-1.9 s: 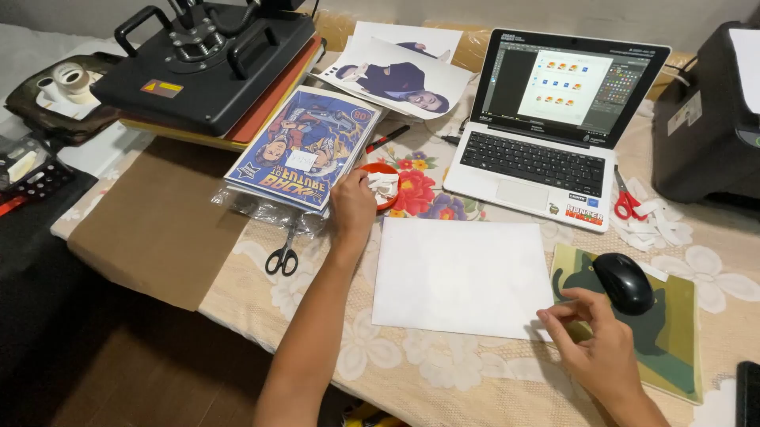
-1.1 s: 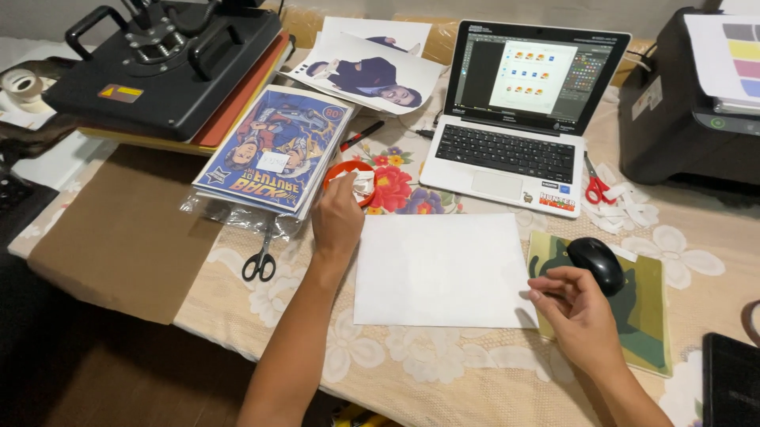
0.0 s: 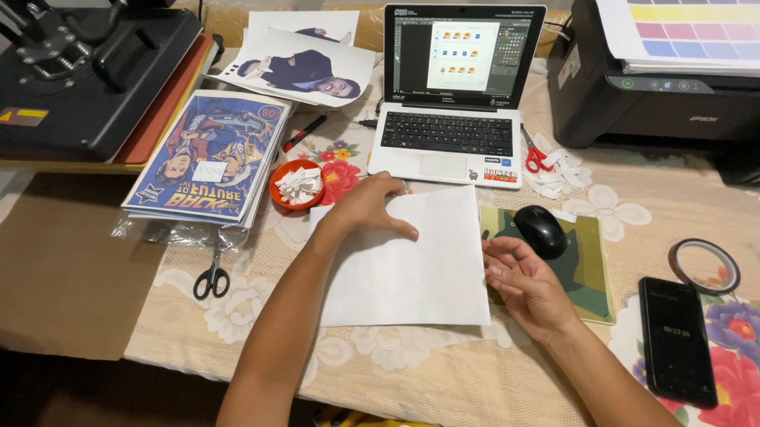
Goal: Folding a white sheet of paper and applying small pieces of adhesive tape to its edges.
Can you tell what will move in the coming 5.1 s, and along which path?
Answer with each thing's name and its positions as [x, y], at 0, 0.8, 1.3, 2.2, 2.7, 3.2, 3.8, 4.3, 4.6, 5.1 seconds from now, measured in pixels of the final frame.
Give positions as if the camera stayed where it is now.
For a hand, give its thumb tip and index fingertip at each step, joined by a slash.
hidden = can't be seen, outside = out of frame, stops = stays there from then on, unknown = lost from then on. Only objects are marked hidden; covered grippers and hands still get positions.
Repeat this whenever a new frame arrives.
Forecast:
white sheet of paper: [401, 257] [410, 221] [412, 223] [422, 247] [430, 265] [436, 272] [432, 272] [426, 270] stops
left hand: [416, 241]/[402, 207] [416, 177]/[388, 167] [418, 175]/[390, 165] [429, 184]/[394, 184] [448, 200]/[418, 189] [453, 210]/[424, 196] [455, 216]/[421, 197] [452, 219]/[417, 201] [451, 217]/[416, 200] [449, 216]/[418, 194]
right hand: [491, 270]/[495, 242] [473, 286]/[474, 255] [475, 277]/[474, 261] [496, 276]/[501, 251] [507, 287]/[514, 292] [507, 297]/[500, 305] [485, 301]/[494, 313] [476, 307]/[480, 318] [477, 308]/[479, 318] [476, 308]/[479, 308]

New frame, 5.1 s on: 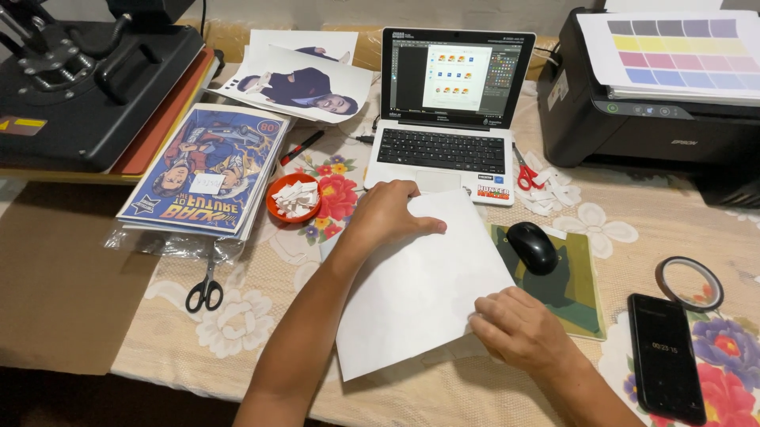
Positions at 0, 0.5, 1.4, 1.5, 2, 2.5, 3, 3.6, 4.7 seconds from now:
white sheet of paper: [419, 278] [420, 277] [422, 276] [421, 275] [422, 275] [424, 272] [423, 271] [419, 264] [405, 264]
left hand: [446, 228]/[415, 207] [446, 227]/[415, 204] [448, 227]/[420, 201] [448, 228]/[421, 197] [451, 232]/[424, 200] [452, 231]/[427, 195] [452, 228]/[429, 190] [450, 222]/[426, 184] [441, 228]/[425, 193]
right hand: [472, 320]/[475, 319] [480, 311]/[489, 319] [488, 307]/[501, 327] [480, 313]/[492, 319] [478, 315]/[488, 320] [479, 313]/[487, 317] [481, 309]/[498, 321] [494, 303]/[504, 321] [474, 306]/[461, 305]

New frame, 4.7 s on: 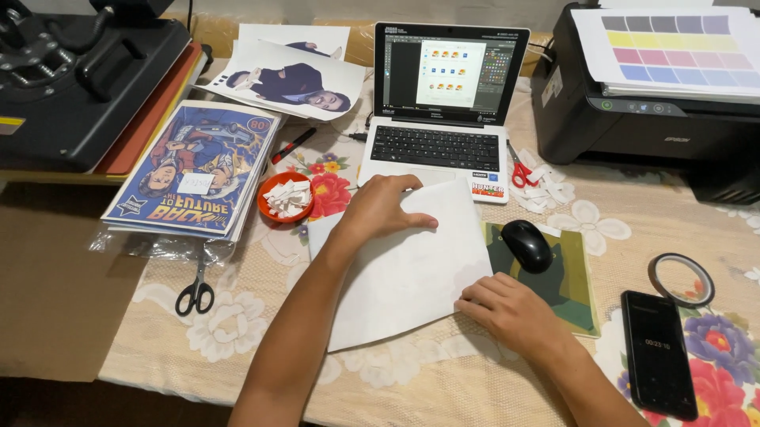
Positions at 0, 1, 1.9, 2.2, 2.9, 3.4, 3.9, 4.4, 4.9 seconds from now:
white sheet of paper: [401, 263] [410, 235] [464, 285] [439, 263] [411, 290] stops
small piece of white tape: hidden [480, 276] hidden hidden [458, 302] [458, 292] [471, 282] [500, 258] [497, 255]
left hand: [437, 227]/[421, 191] [408, 165]/[380, 174] [460, 209]/[428, 224] [435, 185]/[422, 202] [443, 238]/[435, 229] [518, 204]/[520, 197] [509, 191]/[517, 196] [520, 176]/[522, 173] [488, 252]/[491, 253]
right hand: [471, 304]/[458, 303] [488, 284]/[490, 292] [516, 298]/[530, 292] [521, 291]/[539, 298] [460, 308]/[476, 307] [464, 298]/[478, 303] [475, 292]/[491, 301] [503, 264]/[507, 255] [502, 278]/[506, 269]

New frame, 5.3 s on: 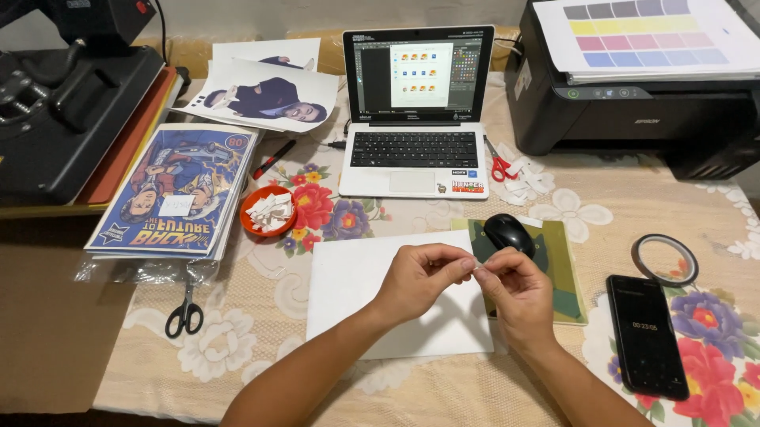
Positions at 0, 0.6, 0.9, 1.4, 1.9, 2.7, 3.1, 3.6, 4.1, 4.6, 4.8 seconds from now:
small piece of white tape: hidden hidden hidden hidden hidden [518, 204] [484, 254] [474, 257] [472, 260] stops
left hand: [471, 266]/[474, 263] [471, 269]/[476, 270] [471, 267]/[477, 266] [502, 172]/[504, 180] [511, 209]/[500, 208] [514, 205]/[522, 199] [473, 250]/[481, 244] [459, 256]/[474, 251] [460, 258]/[457, 233] [466, 268]/[454, 240] [464, 267]/[450, 239]
right hand: [478, 274]/[487, 273] [478, 272]/[484, 272] [476, 269]/[484, 270] [468, 274]/[474, 277] [482, 269]/[489, 273] [503, 249]/[511, 252] [484, 263]/[494, 263] [478, 264]/[486, 262] [474, 267]/[480, 261] stops

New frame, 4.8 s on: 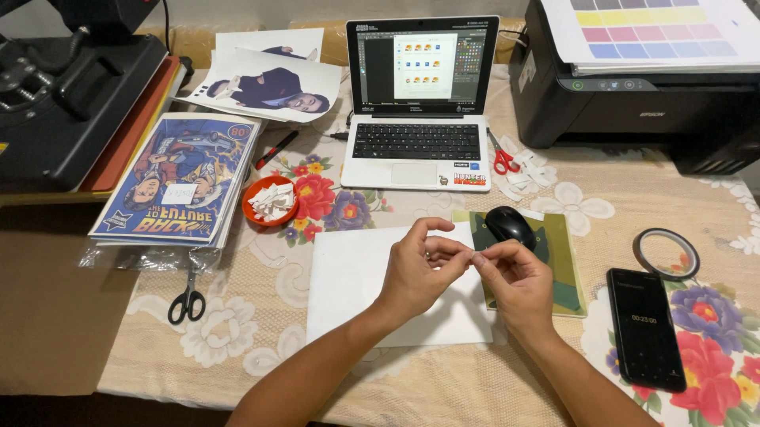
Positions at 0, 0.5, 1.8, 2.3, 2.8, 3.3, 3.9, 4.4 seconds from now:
small piece of white tape: [475, 255] [475, 255] [473, 263] [476, 267] [474, 267] [472, 274] [477, 264] [475, 261]
left hand: [464, 257]/[451, 230] [464, 256]/[452, 233] [461, 266]/[454, 233] [470, 278]/[459, 245] [465, 274]/[459, 241] [461, 263]/[459, 240] [459, 259]/[468, 253] [460, 260]/[464, 253]
right hand: [473, 259]/[480, 256] [472, 258]/[482, 255] [471, 267]/[484, 259] [464, 271]/[479, 244] [469, 271]/[485, 256] [459, 283]/[482, 243] [472, 270]/[486, 258] [472, 271]/[484, 263]

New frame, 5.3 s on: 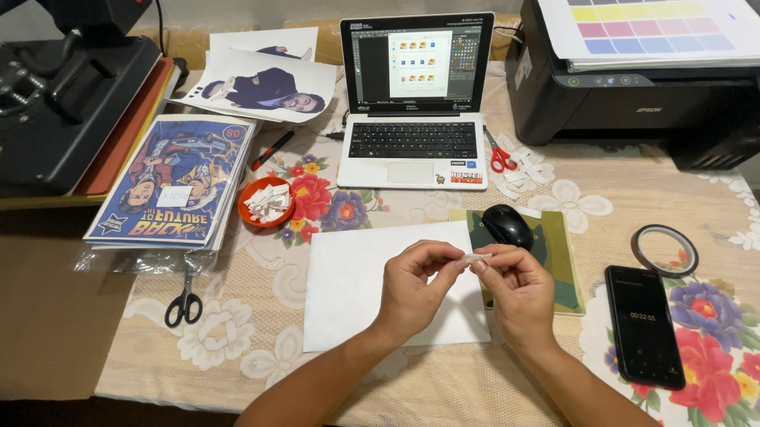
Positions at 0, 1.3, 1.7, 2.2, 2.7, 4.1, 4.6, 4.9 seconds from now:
small piece of white tape: [474, 257] [466, 262] [471, 265] [470, 269] [473, 271] [470, 274] [469, 272] [468, 268]
left hand: [461, 262]/[460, 254] [479, 264]/[475, 258] [467, 261]/[467, 267] [467, 263]/[471, 268] [463, 264]/[466, 272] [456, 264]/[464, 275] [456, 269]/[466, 276] [453, 289]/[459, 268]
right hand: [480, 264]/[487, 264] [482, 269]/[513, 263] [478, 268]/[505, 251] [479, 266]/[505, 250] [487, 261]/[503, 248] [486, 271]/[498, 249] [487, 270]/[499, 247] [487, 267]/[506, 245]

